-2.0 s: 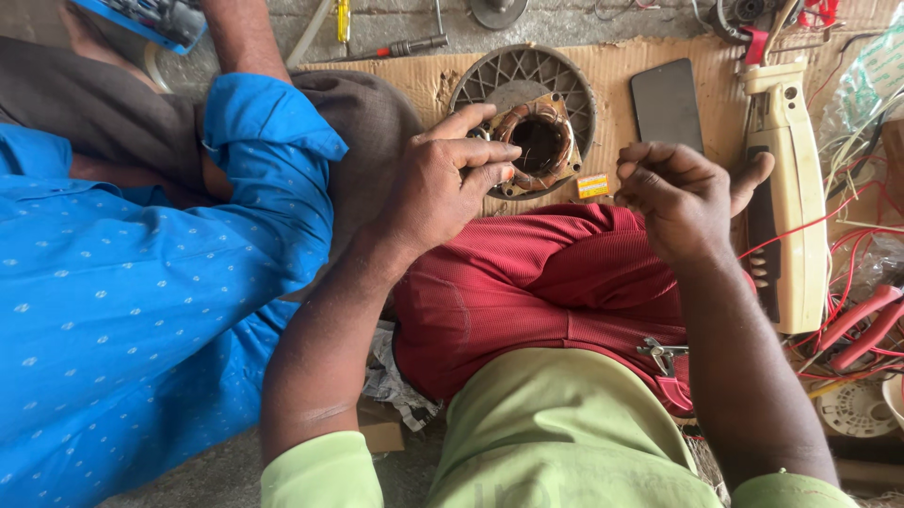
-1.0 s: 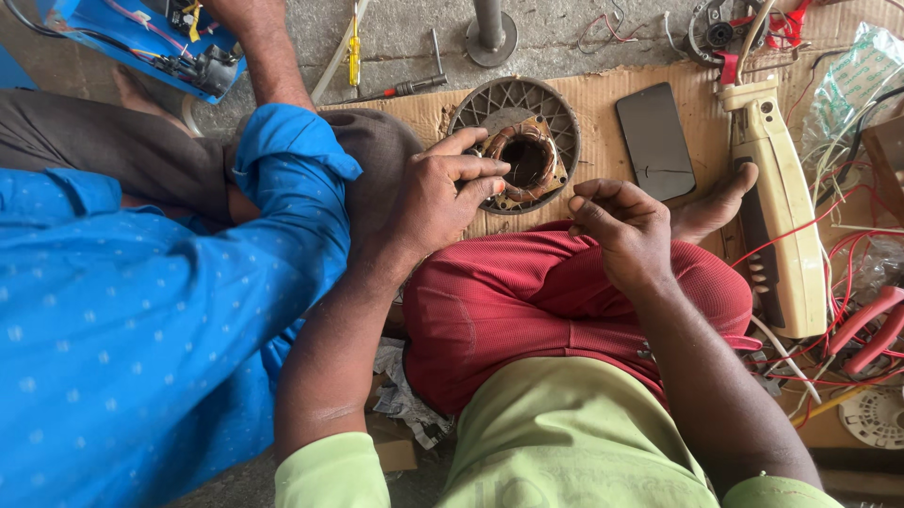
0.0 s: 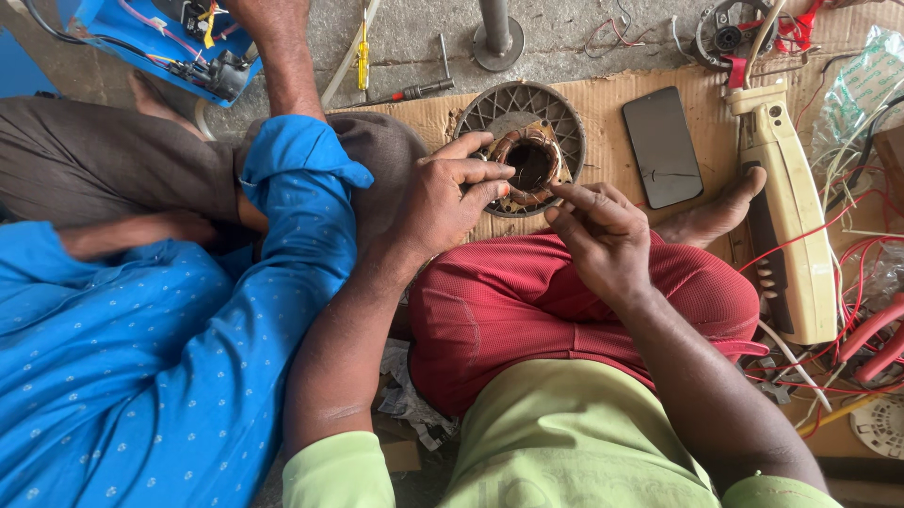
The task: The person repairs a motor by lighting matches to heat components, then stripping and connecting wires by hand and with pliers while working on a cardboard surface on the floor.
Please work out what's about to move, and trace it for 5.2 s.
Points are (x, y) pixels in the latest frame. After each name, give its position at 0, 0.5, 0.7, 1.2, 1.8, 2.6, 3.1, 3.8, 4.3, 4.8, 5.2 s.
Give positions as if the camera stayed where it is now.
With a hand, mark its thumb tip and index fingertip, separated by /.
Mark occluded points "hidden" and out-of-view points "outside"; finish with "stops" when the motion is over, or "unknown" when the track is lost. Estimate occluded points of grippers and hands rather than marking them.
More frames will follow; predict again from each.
right hand: (553, 214)/(556, 189) (550, 211)/(550, 194) (562, 205)/(563, 188) (547, 200)/(546, 180) (545, 200)/(545, 182) (554, 174)/(523, 158) (563, 186)/(541, 177) (562, 183)/(547, 175) (553, 204)/(536, 190) (557, 185)/(526, 162) (561, 186)/(531, 164)

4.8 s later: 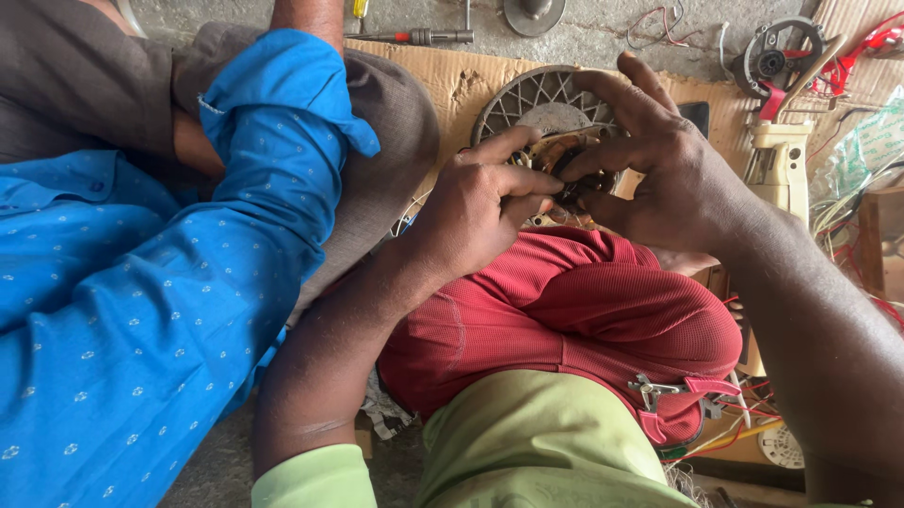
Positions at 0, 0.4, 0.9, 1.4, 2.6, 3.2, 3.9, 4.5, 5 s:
copper-wound motor stator with lead wires: (578, 175) (577, 169) (575, 164) (574, 166) (559, 173) (575, 173) (577, 179) (574, 182) (571, 183)
left hand: (546, 208)/(558, 185) (546, 206)/(558, 186) (546, 204)/(558, 186) (549, 202)/(558, 185) (540, 205)/(551, 148) (544, 193)/(550, 137) (525, 156)/(545, 131) (532, 175)/(561, 159) (548, 169)/(563, 154)
right hand: (591, 208)/(566, 176) (595, 210)/(569, 180) (594, 207)/(569, 181) (589, 202)/(573, 182) (571, 191)/(583, 193) (633, 164)/(632, 131) (641, 240)/(632, 221) stops

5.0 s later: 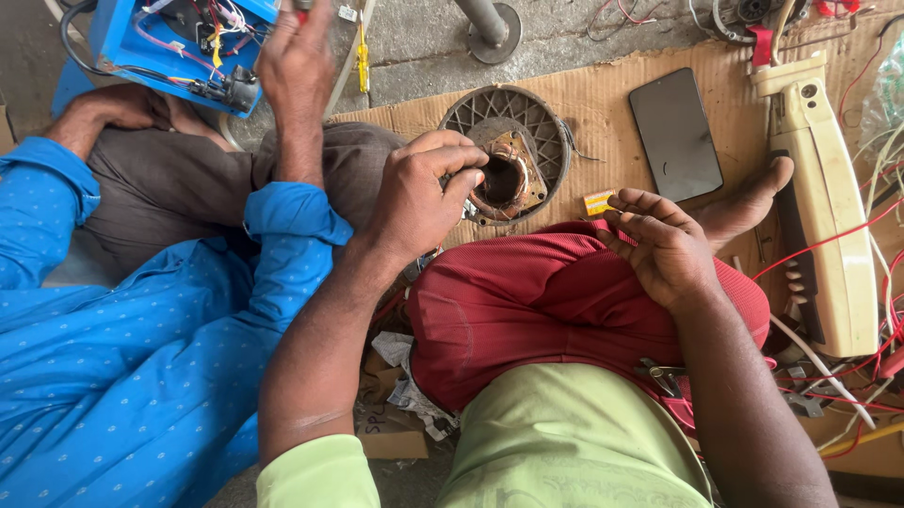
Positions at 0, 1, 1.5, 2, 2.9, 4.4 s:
left hand: (477, 172)/(484, 156) (445, 162)/(456, 144) (430, 196)/(434, 183) (486, 202)/(479, 188) (491, 201)/(481, 191) (475, 208)/(463, 176)
right hand: (631, 216)/(624, 196) (604, 160)/(597, 140) (593, 163)/(594, 143) (601, 208)/(599, 190) (604, 176)/(602, 151) (625, 212)/(623, 193)

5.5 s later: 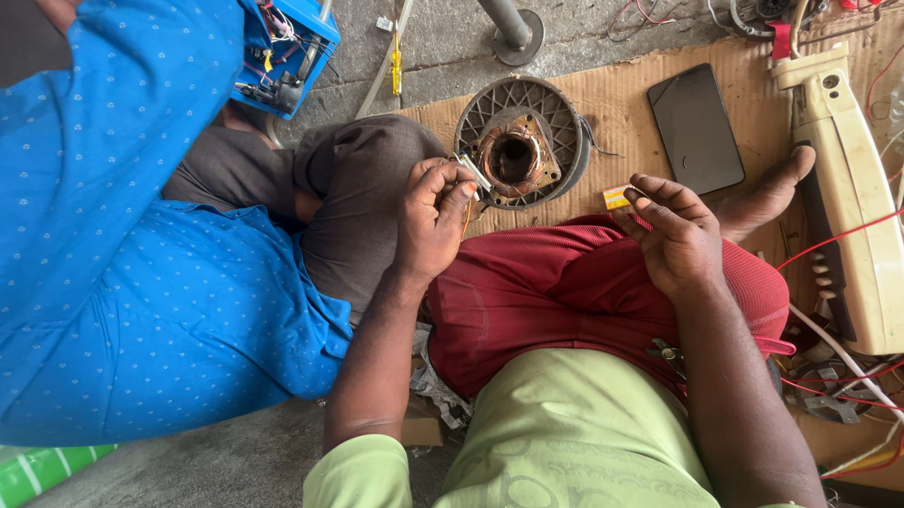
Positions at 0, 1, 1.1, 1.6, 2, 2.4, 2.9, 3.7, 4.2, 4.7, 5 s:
copper-wound motor stator with lead wires: (514, 157) (499, 158) (499, 157) (520, 157) (524, 161) (524, 161) (521, 162) (524, 175) (527, 169) (528, 163) (529, 159)
left hand: (472, 188)/(471, 181) (457, 153)/(460, 142) (460, 148)/(463, 137) (492, 142)/(498, 130) (515, 140)/(515, 129) (507, 133)/(509, 131) (510, 133)/(512, 129) (510, 128)/(512, 128) (515, 116)/(518, 120) (522, 121)/(524, 116) (515, 128)/(516, 120)
right hand: (645, 198)/(645, 180) (536, 170)/(528, 140) (528, 172)/(514, 142) (532, 137)/(534, 126) (527, 128)/(531, 118) (535, 172)/(525, 149) (539, 170)/(528, 164) (520, 156)/(524, 151) (526, 145)/(531, 139) (533, 139)/(533, 118) (537, 128)/(536, 118)

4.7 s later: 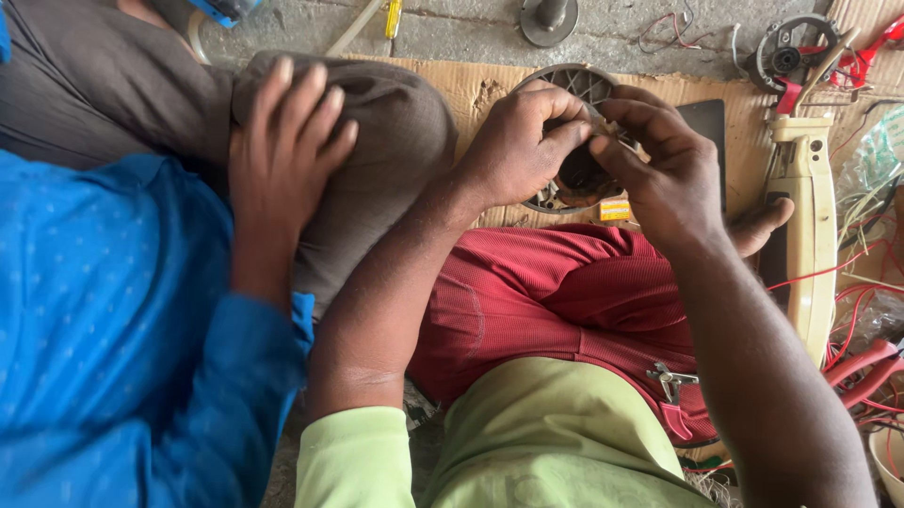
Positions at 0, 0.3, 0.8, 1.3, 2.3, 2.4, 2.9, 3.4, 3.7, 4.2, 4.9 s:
left hand: (589, 124)/(587, 119) (577, 130)/(577, 120) (564, 171)/(543, 160) (526, 148)/(517, 157) (566, 153)/(580, 117) (569, 151)/(582, 117) (570, 157)/(576, 137) (561, 172)/(565, 163) (554, 173)/(554, 173) (554, 179)/(559, 178) (557, 180)/(563, 174)
right hand: (596, 147)/(600, 124) (597, 135)/(597, 123) (594, 155)/(594, 144) (589, 159)/(588, 147) (585, 157)/(587, 136) (584, 156)/(586, 136) (585, 162)/(585, 141) (597, 182)/(586, 158) (596, 185)/(586, 160) (600, 194)/(584, 167) (601, 197)/(584, 175)

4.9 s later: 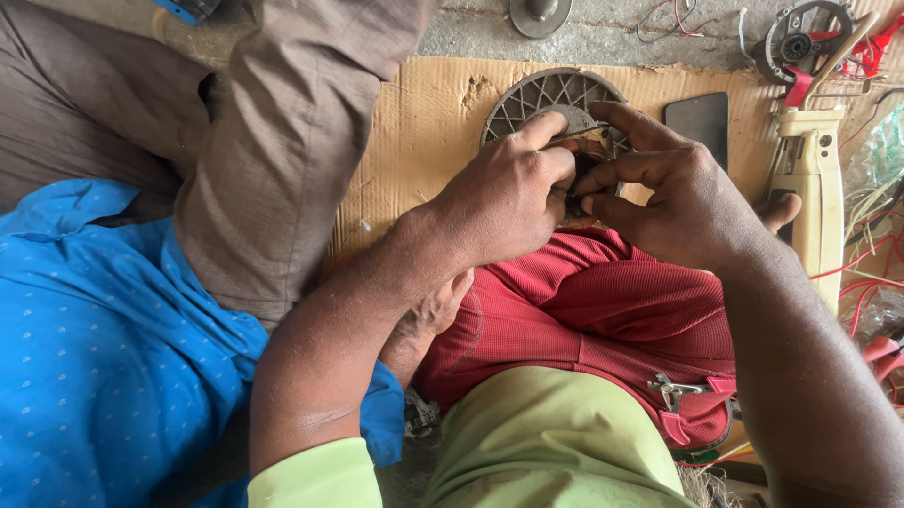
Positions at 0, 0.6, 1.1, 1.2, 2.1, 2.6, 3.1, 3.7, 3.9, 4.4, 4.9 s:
right hand: (599, 211)/(581, 188) (586, 205)/(574, 187) (578, 215)/(578, 216) (578, 211)/(580, 216) (594, 212)/(579, 187) (593, 205)/(583, 188) (591, 204)/(585, 198) (597, 211)/(576, 189) (595, 209)/(577, 190) (595, 205)/(585, 189) (580, 203)/(584, 194)

